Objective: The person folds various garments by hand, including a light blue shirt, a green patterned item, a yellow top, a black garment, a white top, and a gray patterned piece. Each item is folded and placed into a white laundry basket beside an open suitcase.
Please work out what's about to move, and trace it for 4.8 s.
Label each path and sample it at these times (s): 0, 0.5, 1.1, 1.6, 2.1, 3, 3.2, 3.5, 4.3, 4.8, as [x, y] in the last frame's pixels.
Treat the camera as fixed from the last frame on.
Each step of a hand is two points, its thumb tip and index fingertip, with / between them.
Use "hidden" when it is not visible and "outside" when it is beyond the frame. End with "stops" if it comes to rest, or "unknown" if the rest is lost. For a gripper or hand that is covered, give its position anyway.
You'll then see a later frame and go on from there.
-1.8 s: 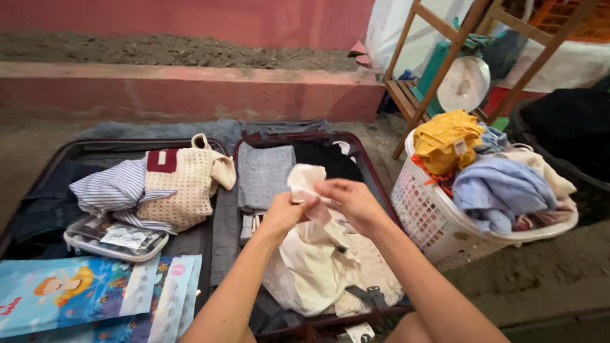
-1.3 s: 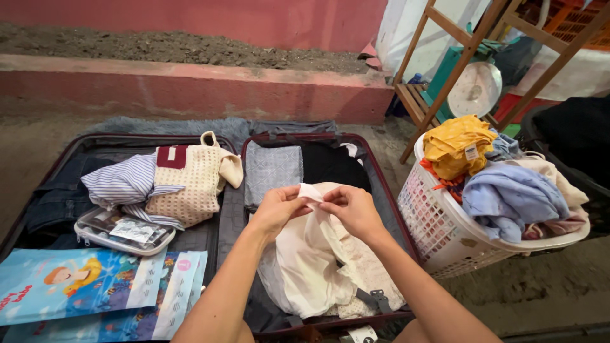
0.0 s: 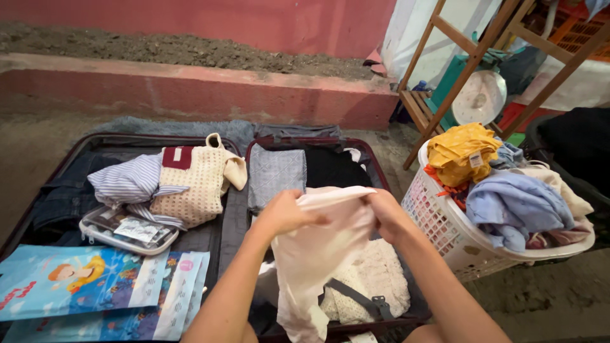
white top: [315, 248] [313, 246] [319, 238] [324, 242] [322, 245] [322, 246] [324, 244] [325, 237] [328, 232] [320, 245]
left hand: [313, 214]/[304, 204] [305, 217]/[298, 203] [300, 209]/[289, 198] [306, 208]/[299, 195] [313, 216]/[307, 207] [316, 207]/[319, 205] [335, 214]/[333, 207] [307, 205]/[302, 194] [322, 208]/[328, 213] [329, 206]/[325, 209]
right hand: [361, 193]/[351, 195] [356, 197]/[348, 198] [347, 192]/[335, 194] [348, 201]/[339, 199] [348, 206]/[338, 198] [331, 227]/[325, 203] [345, 217]/[340, 210] [338, 204]/[330, 200] [361, 195]/[354, 197] [336, 215]/[325, 214]

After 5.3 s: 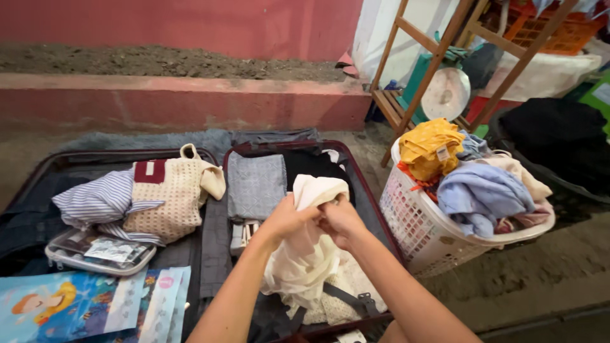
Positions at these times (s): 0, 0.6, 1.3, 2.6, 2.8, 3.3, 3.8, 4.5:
white top: [303, 248] [308, 255] [302, 238] [297, 252] [292, 257] [295, 258] [301, 242] [296, 251]
left hand: [316, 211]/[319, 208] [324, 220]/[326, 210] [271, 219]/[265, 225] [292, 198]/[301, 201] [288, 192]/[301, 200] [313, 218]/[315, 208] [291, 208]/[292, 207] [284, 224]/[293, 210]
right hand: [319, 200]/[322, 189] [316, 228]/[315, 218] [359, 183]/[346, 185] [304, 223]/[311, 204] [314, 239]/[310, 209] [305, 218]/[298, 222] [341, 179]/[348, 167] [330, 192]/[338, 174]

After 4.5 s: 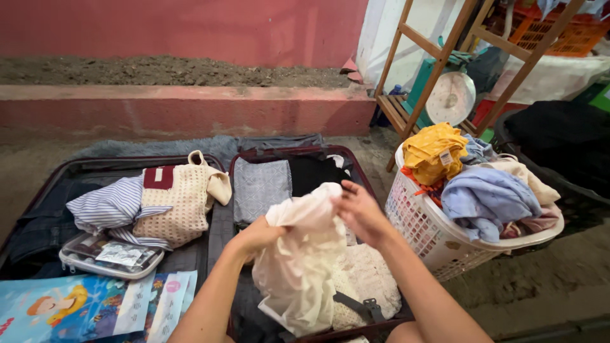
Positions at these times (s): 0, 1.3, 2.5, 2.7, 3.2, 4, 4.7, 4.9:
white top: [301, 255] [292, 246] [289, 224] [308, 238] [299, 230] [302, 243] [297, 243] [291, 243]
left hand: [289, 228]/[298, 215] [281, 191]/[303, 205] [189, 202]/[229, 179] [246, 191]/[280, 191] [248, 186]/[266, 176] [299, 221]/[307, 218] [261, 186]/[283, 195] [239, 181]/[264, 189]
right hand: [335, 197]/[342, 179] [316, 229]/[333, 207] [367, 184]/[349, 182] [357, 182]/[341, 182] [357, 187]/[348, 186] [333, 218]/[328, 228] [365, 192]/[356, 203] [376, 185]/[366, 186]

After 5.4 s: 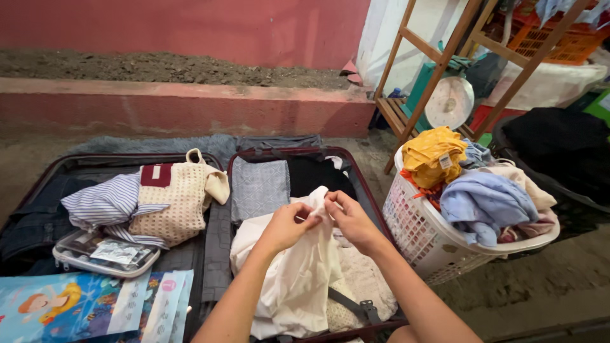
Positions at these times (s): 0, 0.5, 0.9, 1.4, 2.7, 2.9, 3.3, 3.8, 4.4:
white top: [291, 265] [288, 269] [306, 259] [313, 250] [302, 274] [301, 265] [301, 261] [302, 235] [312, 192]
left hand: [319, 220]/[314, 216] [326, 247]/[329, 249] [305, 240]/[305, 231] [283, 213]/[259, 200] [274, 182]/[288, 188] [269, 186]/[277, 193] [319, 250]/[271, 187] [250, 185]/[257, 177] [279, 196]/[257, 185]
right hand: [329, 203]/[325, 207] [325, 211]/[315, 212] [331, 194]/[318, 192] [362, 186]/[345, 179] [304, 238]/[309, 252] [317, 206]/[324, 195] [326, 170]/[340, 159] [357, 179]/[364, 156] [357, 167]/[345, 157]

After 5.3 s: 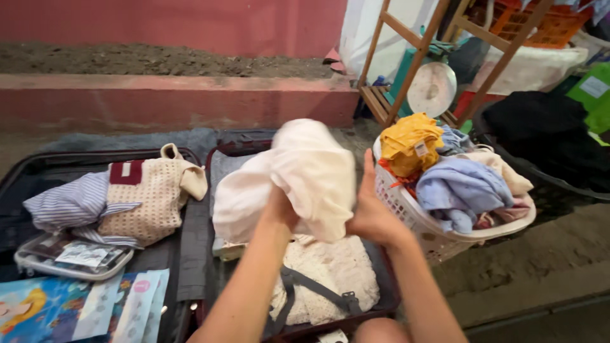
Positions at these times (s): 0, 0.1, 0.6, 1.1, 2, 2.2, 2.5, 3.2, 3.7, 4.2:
white top: [294, 183] [323, 180] [464, 128] [453, 170] [474, 150] stops
gray patterned garment: [227, 168] [227, 168] [227, 168] [227, 168] [227, 168] [227, 168] [236, 181] [273, 215] [270, 236] [275, 231]
left hand: [303, 168]/[307, 159] [333, 177]/[333, 169] [448, 130]/[435, 90] [454, 168]/[443, 144] [249, 229]/[245, 223] [246, 231]/[243, 227] [245, 188]/[242, 186] [272, 218]/[264, 220] [254, 205]/[246, 205] [281, 200]/[282, 200]
right hand: [326, 211]/[328, 171] [336, 208]/[342, 167] [482, 150]/[530, 98] [457, 162]/[461, 151] [300, 197]/[299, 187] [287, 209]/[288, 204] [271, 207]/[274, 206] [297, 184]/[289, 190] [293, 191]/[306, 199] [295, 193]/[292, 193]

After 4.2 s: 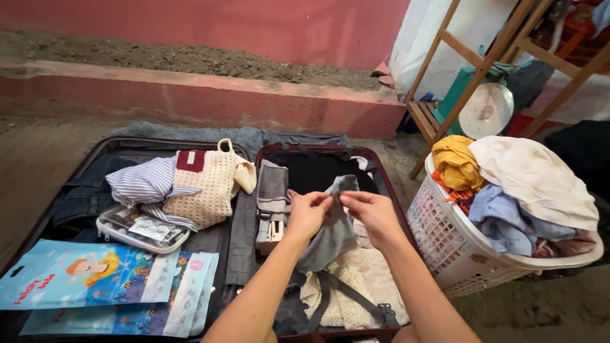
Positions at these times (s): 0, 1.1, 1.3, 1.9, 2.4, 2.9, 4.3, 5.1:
gray patterned garment: [331, 227] [323, 250] [328, 243] [329, 249] [339, 239] [332, 258] [343, 259] [325, 194]
left hand: [330, 201]/[331, 201] [319, 246]/[305, 215] [300, 215]/[296, 208] [318, 229]/[322, 221] [318, 195]/[324, 202] [338, 198]/[350, 206] [325, 284]/[312, 216] [296, 168]/[296, 161]
right hand: [347, 195]/[342, 195] [360, 218]/[352, 218] [362, 202]/[346, 207] [360, 215]/[347, 219] [379, 227]/[380, 210] [357, 209]/[359, 215] [351, 208]/[347, 208] [377, 201]/[369, 203]

